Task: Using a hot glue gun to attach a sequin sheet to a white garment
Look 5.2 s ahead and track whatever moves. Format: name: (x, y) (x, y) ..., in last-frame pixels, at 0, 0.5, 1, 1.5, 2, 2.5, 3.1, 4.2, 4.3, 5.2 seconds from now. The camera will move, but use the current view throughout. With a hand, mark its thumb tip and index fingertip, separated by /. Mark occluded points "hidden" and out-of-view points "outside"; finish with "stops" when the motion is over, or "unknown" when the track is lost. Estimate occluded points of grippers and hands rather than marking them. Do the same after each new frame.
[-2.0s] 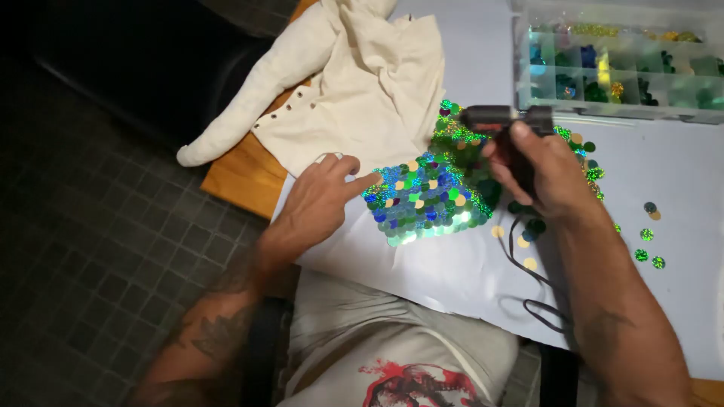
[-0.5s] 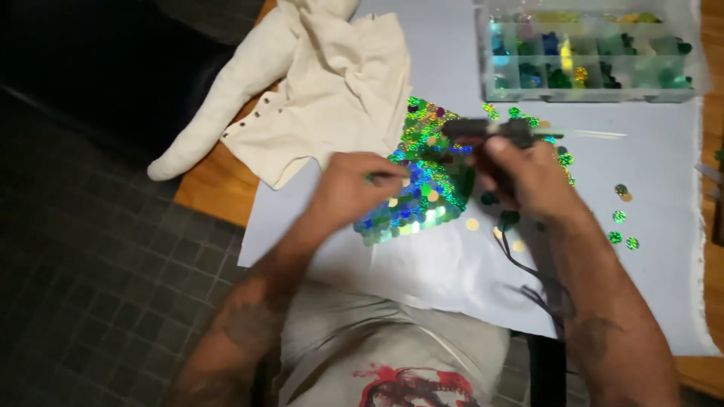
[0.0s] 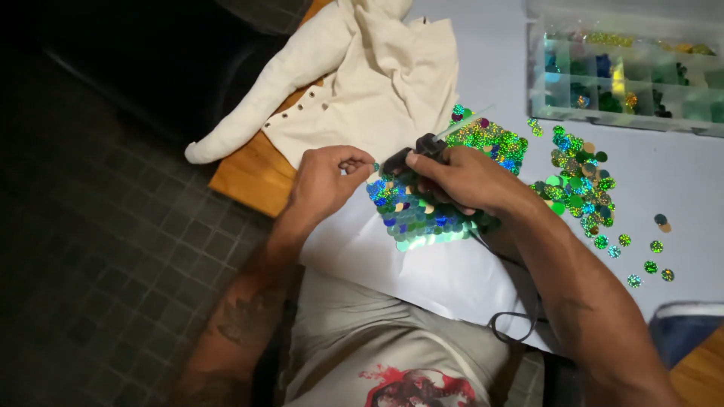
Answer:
black hot glue gun: (416, 155) (412, 153) (436, 151) (452, 151) (485, 136) (525, 129) (717, 135) (467, 158) (443, 161) (401, 154)
left hand: (367, 171)/(371, 163) (369, 169)/(371, 163) (370, 169)/(376, 168) (362, 185)/(374, 181) (353, 187)/(378, 184) (358, 190)/(375, 185) (529, 230)/(515, 236) (362, 168)/(361, 163) (360, 175)/(357, 171) (358, 183)/(361, 189)
right hand: (408, 160)/(424, 195) (405, 159)/(425, 196) (426, 155)/(442, 193) (446, 154)/(459, 193) (483, 134)/(476, 176) (537, 128)/(495, 151) (722, 147)/(665, 147) (455, 175)/(460, 199) (439, 172)/(442, 188) (395, 161)/(418, 194)

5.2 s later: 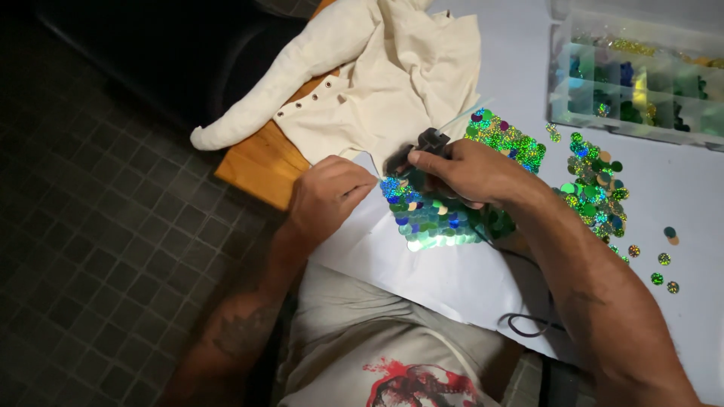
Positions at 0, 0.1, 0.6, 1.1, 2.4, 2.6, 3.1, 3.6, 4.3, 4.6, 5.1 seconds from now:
black hot glue gun: (419, 151) (419, 151) (431, 147) (458, 151) (479, 142) (495, 132) (438, 161) (403, 156) (499, 104) (586, 102) (684, 144)
left hand: (372, 179)/(374, 185) (370, 178)/(373, 184) (375, 176)/(367, 192) (382, 172)/(376, 182) (353, 173)/(387, 186) (348, 176)/(384, 188) (348, 166)/(380, 160) (348, 170)/(362, 158) (348, 193)/(369, 185) (353, 199)/(384, 178) (368, 183)/(400, 160)
right hand: (413, 159)/(433, 194) (413, 159)/(432, 193) (421, 154)/(440, 190) (449, 156)/(460, 195) (468, 147)/(484, 188) (489, 131)/(489, 176) (416, 185)/(415, 166) (392, 178)/(393, 157) (462, 130)/(455, 119) (556, 127)/(545, 118) (652, 158)/(639, 149)

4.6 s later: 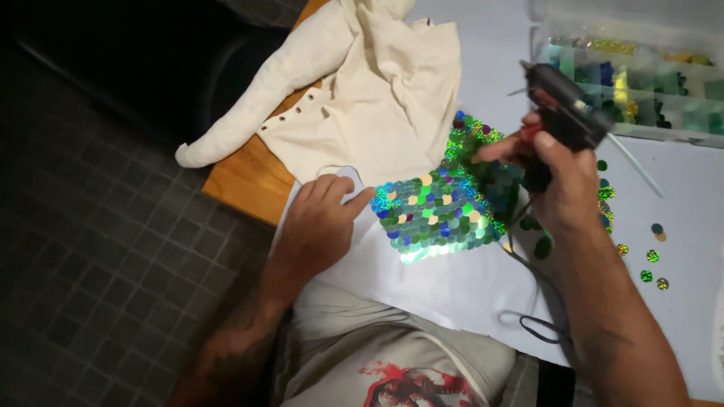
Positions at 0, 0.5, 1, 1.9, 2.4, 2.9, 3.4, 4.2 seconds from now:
black hot glue gun: (563, 110) (663, 145) (676, 149) (671, 154) (603, 165) (619, 163) (668, 156) (693, 153)
white garment with sequin panel: (385, 136) (385, 136) (389, 131) (400, 150) (380, 153) (378, 152) (382, 144) (390, 147)
left hand: (340, 212)/(370, 190) (353, 196)/(384, 172) (509, 208)/(512, 152) (433, 278)/(479, 212) (459, 134)/(454, 130) (449, 126)/(425, 116) (451, 142)/(450, 141) (541, 206)/(492, 150)
right hand: (535, 136)/(524, 126) (633, 160)/(621, 151) (637, 161)/(628, 156) (636, 158)/(623, 148) (569, 185)/(563, 177) (582, 181)/(575, 175) (623, 167)/(620, 153) (643, 165)/(645, 149)

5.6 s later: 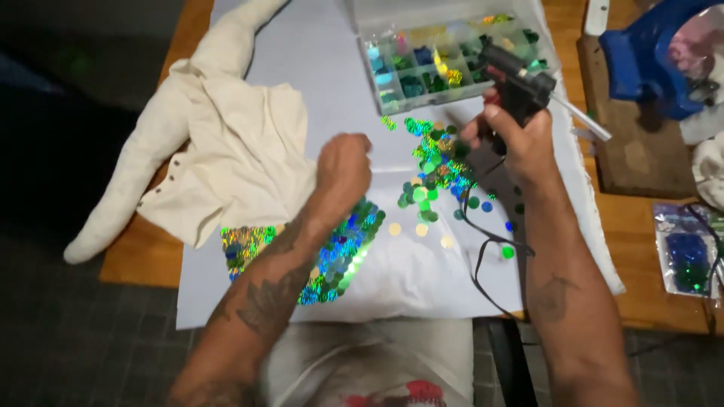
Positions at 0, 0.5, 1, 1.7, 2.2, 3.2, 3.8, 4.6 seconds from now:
black hot glue gun: (517, 85) (536, 78) (573, 70) (618, 95) (550, 82) (308, 194) (307, 190) (303, 188)
dark green sequin: hidden hidden hidden hidden (470, 202) (267, 205) (273, 212) (278, 214)
left hand: (365, 158)/(366, 149) (447, 186)/(458, 176) (475, 203)/(476, 201) (498, 223)/(510, 227) (441, 216)/(458, 218) (263, 203)/(273, 205) (274, 216)/(277, 209) (274, 215)/(280, 209)
right hand: (485, 107)/(484, 96) (507, 106)/(506, 72) (538, 98)/(530, 83) (618, 105)/(591, 83) (551, 114)/(530, 78) (305, 201)/(333, 231) (304, 195)/(331, 222) (296, 196)/(329, 221)

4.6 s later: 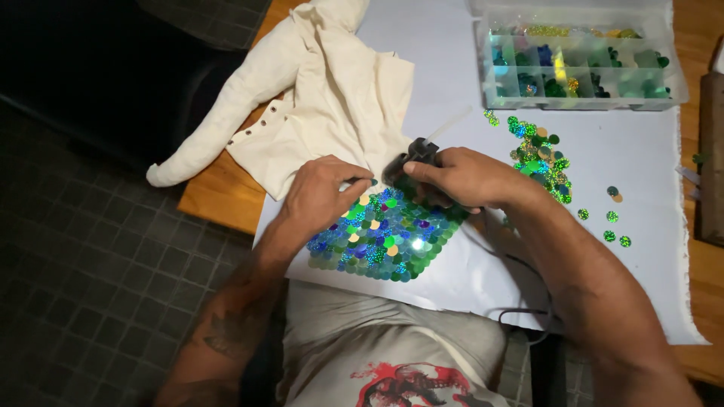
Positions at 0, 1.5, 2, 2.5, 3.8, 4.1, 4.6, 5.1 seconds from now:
black hot glue gun: (412, 162) (453, 155) (489, 150) (504, 136) (446, 133) (446, 135) stops
left hand: (365, 182)/(371, 178) (370, 193)/(376, 191) (341, 192)/(371, 186) (344, 203)/(379, 194) (311, 162)/(301, 160) (317, 202)/(297, 176) (347, 204)/(394, 185) (351, 214)/(363, 159)
right hand: (404, 168)/(427, 200) (446, 162)/(456, 199) (503, 162)/(469, 176) (514, 151)/(479, 156) (429, 167)/(446, 139) (428, 168)/(447, 139) (429, 170)/(448, 141) (429, 171)/(443, 145)

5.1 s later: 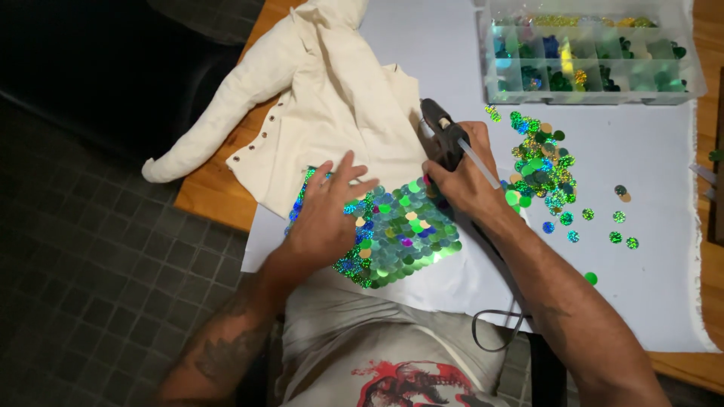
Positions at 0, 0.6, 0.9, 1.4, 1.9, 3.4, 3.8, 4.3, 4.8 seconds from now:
black hot glue gun: (443, 136) (452, 129) (626, 80) (673, 84) outside (451, 162) (449, 161) (446, 158) (459, 157)
white garment with sequin panel: (348, 147) (351, 146) (351, 146) (352, 144) (370, 133) (353, 135) stops
left hand: (346, 213)/(358, 157) (342, 184)/(364, 143) (421, 178)/(426, 164) (429, 143)/(429, 141) (482, 140)/(473, 143) (402, 156)/(407, 154) (402, 161)/(405, 159) (404, 163)/(405, 164) (412, 173)/(407, 172)
right hand: (427, 169)/(442, 143) (429, 157)/(452, 133) (568, 96)/(578, 84) (616, 101)/(641, 68) (674, 91)/(707, 60) (452, 159)/(459, 198) (447, 160)/(455, 198) (441, 162)/(453, 198) (454, 160)/(463, 195)

